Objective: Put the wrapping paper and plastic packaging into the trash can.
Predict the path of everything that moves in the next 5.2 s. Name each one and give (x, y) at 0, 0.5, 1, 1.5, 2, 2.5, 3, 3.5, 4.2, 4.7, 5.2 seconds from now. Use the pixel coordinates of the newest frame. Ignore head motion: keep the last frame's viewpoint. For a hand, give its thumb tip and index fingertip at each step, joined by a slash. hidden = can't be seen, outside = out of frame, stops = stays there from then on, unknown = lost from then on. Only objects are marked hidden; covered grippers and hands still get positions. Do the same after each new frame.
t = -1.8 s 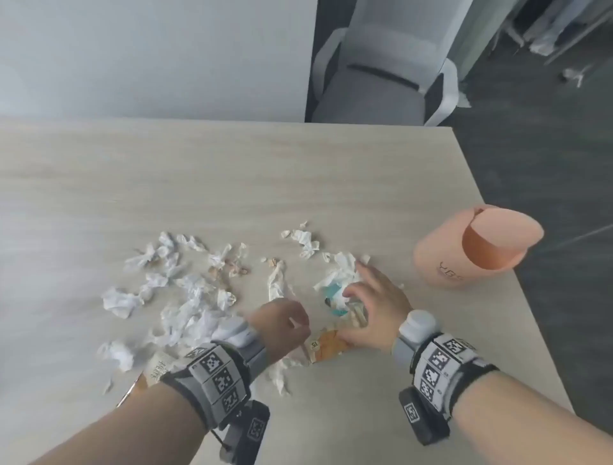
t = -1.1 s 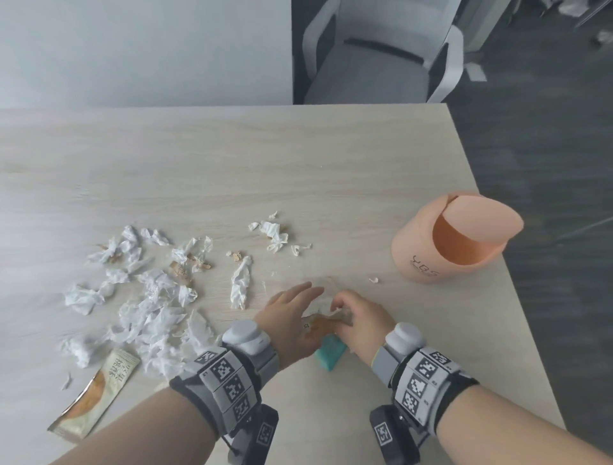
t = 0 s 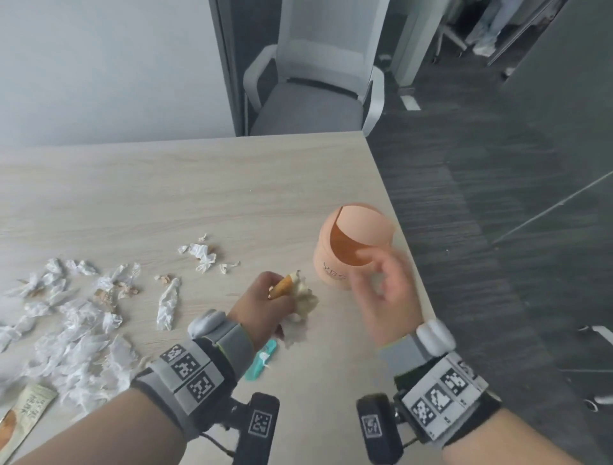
orange wrapper with clear plastic: (295, 297) (319, 250) (316, 253) (313, 257) hidden hidden hidden hidden hidden hidden hidden
teal plastic packaging: (261, 361) (261, 361) (261, 361) (261, 361) (261, 361) (261, 361) (261, 361) (220, 363) (162, 322) (167, 330) (175, 330)
left hand: (291, 302)/(291, 290) (317, 257)/(311, 243) (313, 293)/(329, 269) (289, 263)/(298, 242) (325, 291)/(319, 282) (305, 275)/(324, 275) (254, 336)/(256, 309) (224, 349)/(225, 339) (174, 316)/(170, 317) (53, 311)/(61, 303) (117, 300)/(133, 289)
right hand: (354, 271)/(357, 256) (352, 251)/(355, 265) (343, 252)/(346, 263) (342, 255)/(346, 265) (340, 256)/(342, 265) (338, 257)/(340, 262) (333, 302)/(336, 311) (292, 311)/(288, 300) (187, 319)/(180, 318) (186, 316)/(181, 305) (199, 317)/(193, 306)

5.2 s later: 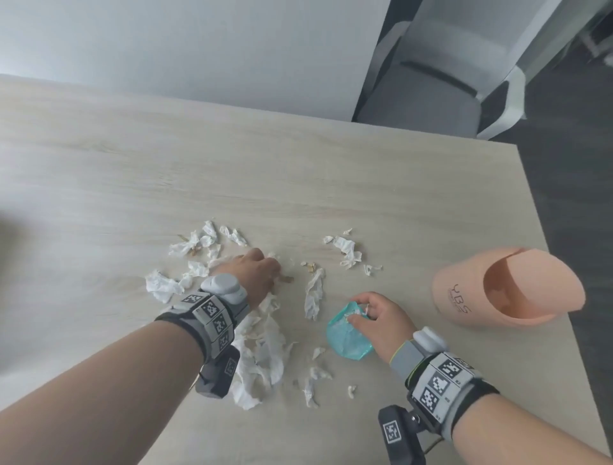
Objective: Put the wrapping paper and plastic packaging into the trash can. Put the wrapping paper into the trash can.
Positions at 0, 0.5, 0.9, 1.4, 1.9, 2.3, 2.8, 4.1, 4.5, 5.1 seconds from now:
teal plastic packaging: (349, 333) (359, 327) (399, 347) (453, 362) (507, 371) (517, 311) hidden (501, 303) stops
cream and orange snack wrapper: (189, 374) (189, 374) (189, 374) (189, 374) (189, 374) (189, 374) hidden (183, 373) (185, 359) (221, 312)
left hand: (269, 278)/(282, 270) (338, 296)/(331, 295) (390, 339)/(387, 336) (429, 361)/(443, 344) (489, 380)/(509, 360) (503, 300)/(504, 296) (505, 308)/(515, 314) (190, 404)/(162, 371) (189, 367)/(186, 380) (222, 315)/(225, 319)
right hand: (349, 317)/(347, 305) (360, 310)/(364, 307) (404, 320)/(398, 317) (444, 359)/(459, 358) (494, 359)/(513, 361) (557, 343)/(556, 341) (555, 316)/(541, 293) (315, 350)/(311, 341) (322, 280)/(314, 271) (303, 346)/(303, 349)

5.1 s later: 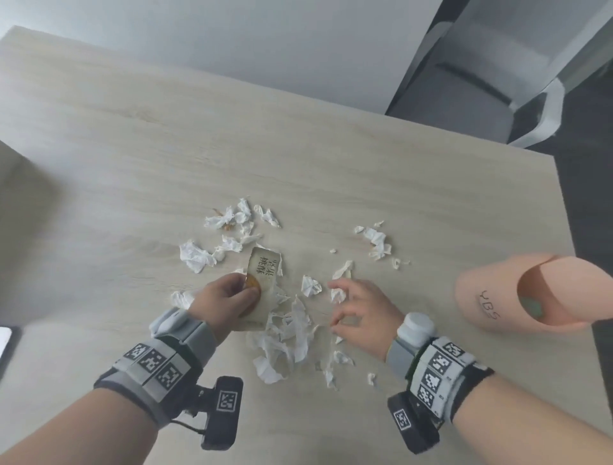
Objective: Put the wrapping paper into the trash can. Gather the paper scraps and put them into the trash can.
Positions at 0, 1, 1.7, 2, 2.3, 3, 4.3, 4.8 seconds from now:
cream and orange snack wrapper: (257, 286) (383, 335) (474, 352) (524, 342) (531, 289) hidden hidden hidden
white paper scraps: (286, 321) (286, 321) (286, 321) (286, 321) (286, 321) (286, 321) (290, 304) (297, 306)
left hand: (256, 289)/(260, 293) (379, 342)/(391, 334) (467, 345)/(472, 347) (513, 347)/(515, 340) (521, 296)/(519, 287) (525, 330)/(539, 311) (272, 270)/(263, 230) (302, 250)/(298, 214)
right hand: (332, 329)/(331, 331) (388, 328)/(398, 331) (498, 363)/(470, 353) (532, 356)/(532, 356) (586, 335)/(586, 336) (570, 349)/(560, 355) (340, 255)/(356, 223) (337, 270)/(356, 236)

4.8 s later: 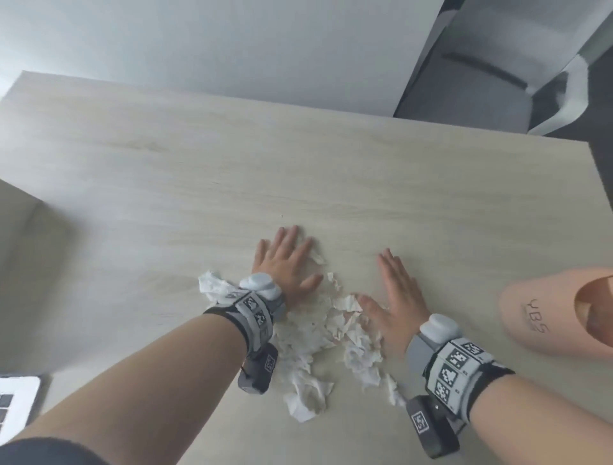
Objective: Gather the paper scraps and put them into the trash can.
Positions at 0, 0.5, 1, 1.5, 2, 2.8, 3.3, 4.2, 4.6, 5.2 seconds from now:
white paper scraps: (323, 337) (324, 342) (324, 359) (334, 337) (360, 347) (377, 338) (421, 357) (594, 319) outside outside
left hand: (322, 274)/(314, 234) (240, 290)/(211, 259) (306, 362)/(278, 309) (339, 362)/(297, 319) (322, 454)/(309, 376) (365, 364)/(373, 308) (430, 379)/(427, 348) outside/(573, 305) outside (594, 342)/(605, 320)
right hand: (362, 295)/(378, 254) (301, 266)/(308, 222) (307, 325)/(290, 289) (356, 356)/(352, 309) (422, 440)/(418, 388) (389, 362)/(386, 344) (431, 369)/(438, 364) outside outside outside

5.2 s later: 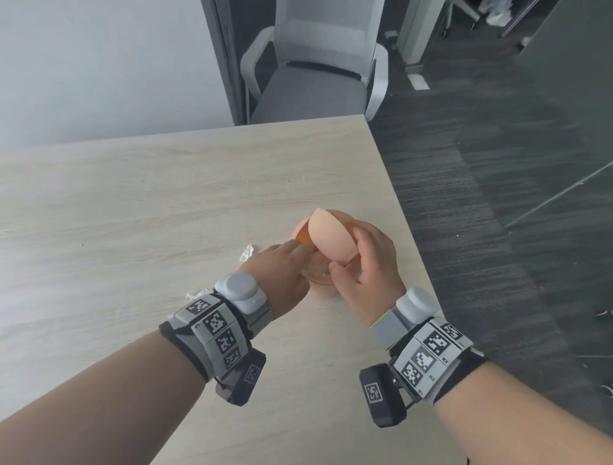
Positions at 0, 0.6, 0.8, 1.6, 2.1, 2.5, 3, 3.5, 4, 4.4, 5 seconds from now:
small bunch of white paper bits: (184, 319) (184, 319) (184, 319) (184, 319) (184, 319) (153, 340) (157, 345) (180, 346) (184, 353) (193, 341) (276, 261)
left hand: (301, 273)/(315, 253) (321, 300)/(330, 271) (336, 299)/(346, 266) (276, 305)/(289, 261) (125, 353)/(124, 318) (142, 384)/(140, 355) (171, 347)/(187, 310) (188, 373)/(196, 314) (206, 349)/(212, 349) (217, 308)/(235, 324) (273, 256)/(281, 251)
right hand: (335, 262)/(344, 228) (335, 263)/(340, 228) (332, 267)/(337, 232) (338, 251)/(346, 218) (238, 286)/(238, 255) (205, 342)/(199, 307) (181, 351)/(180, 324) (216, 360)/(217, 322) (210, 348)/(208, 343) (213, 338)/(213, 340) (298, 344)/(293, 322)

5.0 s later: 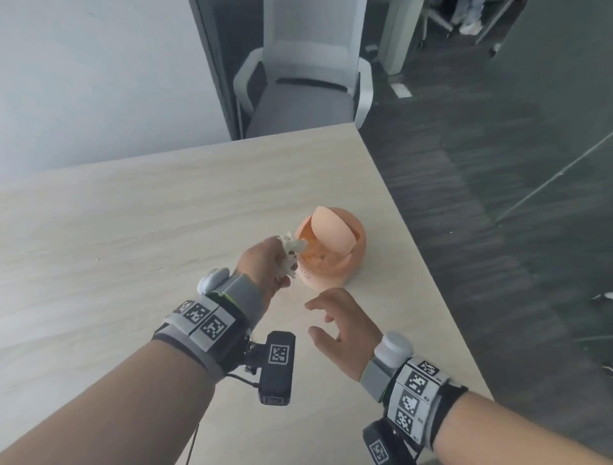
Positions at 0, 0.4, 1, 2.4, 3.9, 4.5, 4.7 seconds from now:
small bunch of white paper bits: (290, 251) (313, 244) (310, 254) hidden hidden hidden hidden
left hand: (284, 252)/(291, 247) (304, 240)/(306, 230) (292, 271)/(319, 257) (246, 285)/(252, 280) (205, 356)/(197, 362) stops
right hand: (313, 331)/(306, 311) (327, 334)/(321, 322) (327, 332)/(321, 328) (328, 357)/(321, 346) (247, 304)/(251, 311) (246, 334)/(242, 337) (245, 356)/(247, 359)

